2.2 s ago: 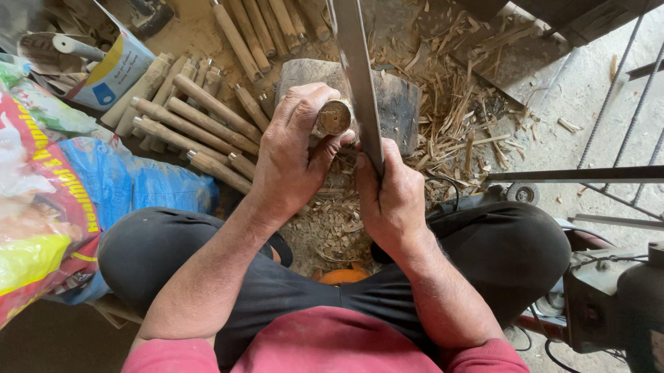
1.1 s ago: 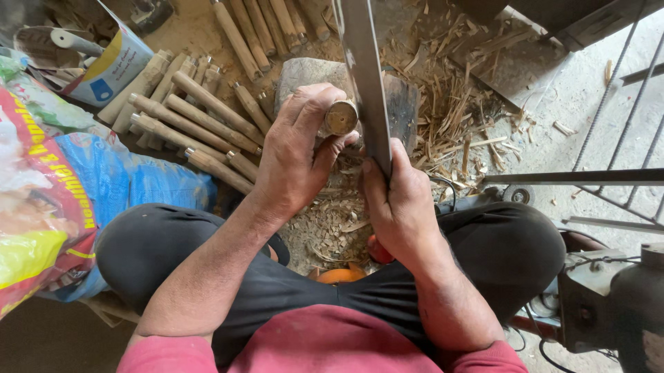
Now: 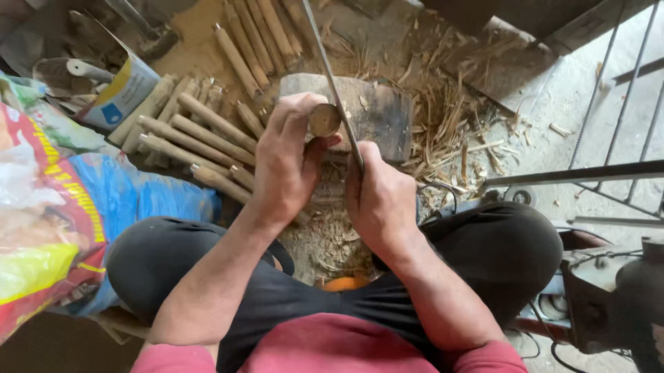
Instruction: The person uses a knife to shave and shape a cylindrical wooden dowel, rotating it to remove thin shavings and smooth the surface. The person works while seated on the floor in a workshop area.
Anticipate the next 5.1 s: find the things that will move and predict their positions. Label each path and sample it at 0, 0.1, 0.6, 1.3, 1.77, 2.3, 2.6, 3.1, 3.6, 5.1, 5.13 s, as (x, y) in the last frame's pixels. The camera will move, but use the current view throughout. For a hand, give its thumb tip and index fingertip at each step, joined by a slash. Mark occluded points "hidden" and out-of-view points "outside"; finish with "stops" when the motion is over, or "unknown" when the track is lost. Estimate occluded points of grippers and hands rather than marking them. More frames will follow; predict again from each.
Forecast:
wooden dowel with metal ferrule: (325, 119) (329, 141) (300, 119) (301, 126) (299, 136) (302, 117) (302, 117) (304, 124) (308, 133) (303, 141) (298, 133)
large knife with orange-red handle: (336, 95) (339, 111) (339, 108) (363, 129) (347, 136) (377, 128) (340, 116) (335, 115) (331, 116) (316, 118) (327, 120)
left hand: (332, 130)/(324, 100) (320, 143)/(318, 110) (305, 134)/(292, 108) (309, 144)/(289, 110) (318, 137)/(296, 101) (316, 136)/(295, 105) (309, 128)/(290, 94) (317, 139)/(297, 105) (321, 148)/(308, 113) (301, 140)/(300, 100) (299, 146)/(297, 108)
right hand: (355, 159)/(357, 148) (355, 164)/(354, 151) (342, 161)/(342, 156) (364, 184)/(363, 173) (353, 181)/(351, 170) (362, 175)/(361, 165) (355, 161)/(357, 161) (344, 170)/(345, 165) (341, 170)/(341, 163) (334, 167)/(330, 154) (332, 172)/(328, 160)

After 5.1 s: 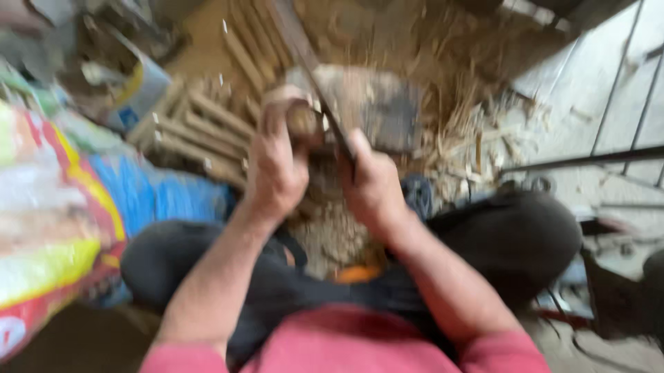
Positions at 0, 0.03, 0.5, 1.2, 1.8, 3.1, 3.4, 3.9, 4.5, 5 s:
wooden dowel with metal ferrule: (308, 121) (302, 113) (302, 120) (299, 119) (302, 99) (301, 118) (304, 107) (311, 114) (307, 116) (302, 110)
large knife with orange-red handle: (322, 98) (333, 101) (325, 118) (342, 113) (335, 90) (326, 108) (342, 109) (322, 109) (326, 101) (336, 112)
left hand: (306, 121)/(303, 79) (305, 127)/(301, 87) (303, 133)/(285, 103) (312, 128)/(290, 98) (315, 118)/(296, 87) (324, 123)/(293, 89) (314, 123)/(291, 92) (317, 131)/(296, 97) (318, 126)/(292, 94) (315, 126)/(286, 101)
right hand: (341, 149)/(336, 135) (339, 154)/(335, 142) (337, 160)/(341, 158) (342, 165)/(346, 157) (345, 147)/(348, 142) (345, 157)/(352, 154) (342, 152)/(338, 154) (347, 167)/(348, 153) (339, 153)/(343, 144) (334, 151)/(332, 150)

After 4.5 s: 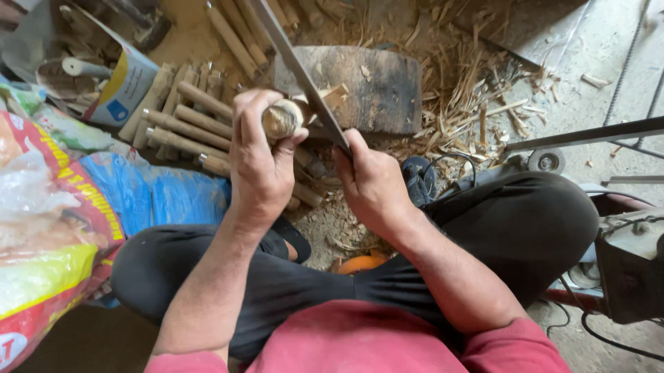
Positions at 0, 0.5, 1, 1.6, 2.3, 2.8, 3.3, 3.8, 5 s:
wooden dowel with metal ferrule: (294, 114) (288, 108) (296, 117) (287, 99) (271, 77) (270, 80) (275, 85) stops
large knife with orange-red handle: (313, 95) (327, 104) (310, 105) (332, 123) (346, 100) (338, 97) (360, 96) (323, 96) (331, 93)
left hand: (307, 123)/(274, 92) (303, 124)/(269, 100) (304, 130)/(270, 96) (279, 74)/(288, 76) (260, 51)/(228, 32) (257, 56)/(214, 36) (260, 64)/(216, 47) (267, 63)/(222, 45) (269, 88)/(239, 72)
right hand: (333, 149)/(336, 139) (328, 146)/(326, 146) (333, 149)/(344, 149) (354, 188)/(350, 186) (357, 148)/(360, 147) (348, 139)/(350, 137) (349, 134)/(350, 137) (343, 132)/(346, 136) (345, 134)/(346, 130)

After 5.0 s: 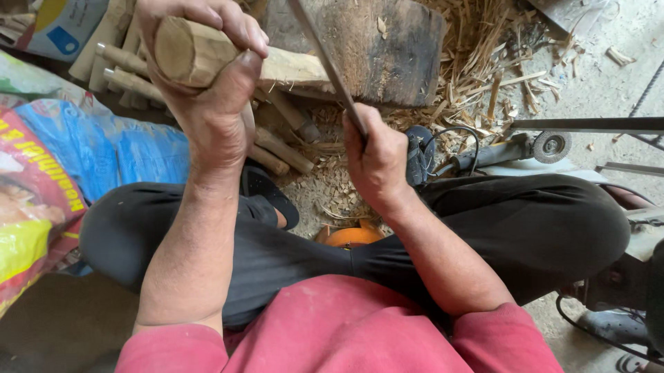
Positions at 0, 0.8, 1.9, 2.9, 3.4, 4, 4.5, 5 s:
wooden dowel with metal ferrule: (259, 65) (255, 72) (272, 58) (270, 79) (279, 87) (252, 47) (248, 58) (258, 32)
large knife with orange-red handle: (330, 68) (323, 74) (334, 71) (328, 83) (337, 69) (364, 76) (334, 69) (346, 62)
left hand: (251, 71)/(207, 44) (261, 60)/(222, 34) (267, 45)/(186, 12) (279, 72)/(223, 55) (282, 101)/(242, 74) (300, 76)/(278, 42) (314, 82)/(302, 51) (297, 66)/(287, 41)
right hand: (344, 121)/(345, 117) (341, 118)/(345, 116) (346, 111)/(351, 109) (342, 116)/(348, 117) (348, 110)/(351, 111) (360, 109)/(361, 108) (350, 116)/(354, 112) (356, 118)/(358, 112)

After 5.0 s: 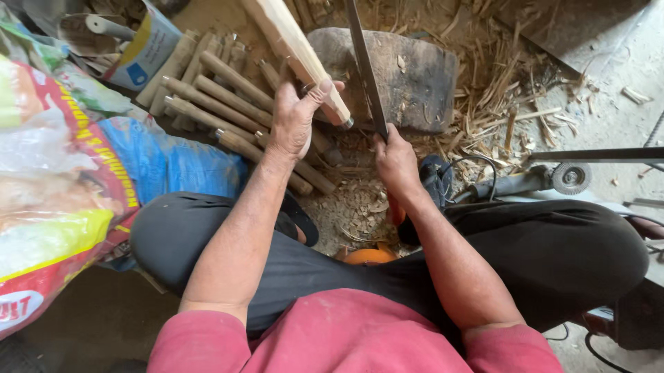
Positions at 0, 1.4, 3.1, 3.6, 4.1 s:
wooden dowel with metal ferrule: (299, 54) (301, 90) hidden hidden (313, 34)
large knife with orange-red handle: (369, 85) (377, 87) (370, 95) (379, 95) (370, 93)
left hand: (329, 83)/(321, 63) (276, 131)/(278, 95) unknown
right hand: (376, 134)/(378, 130) (374, 125)/(374, 114) (369, 149)/(378, 154) (373, 152)/(378, 152) (366, 152)/(367, 145)

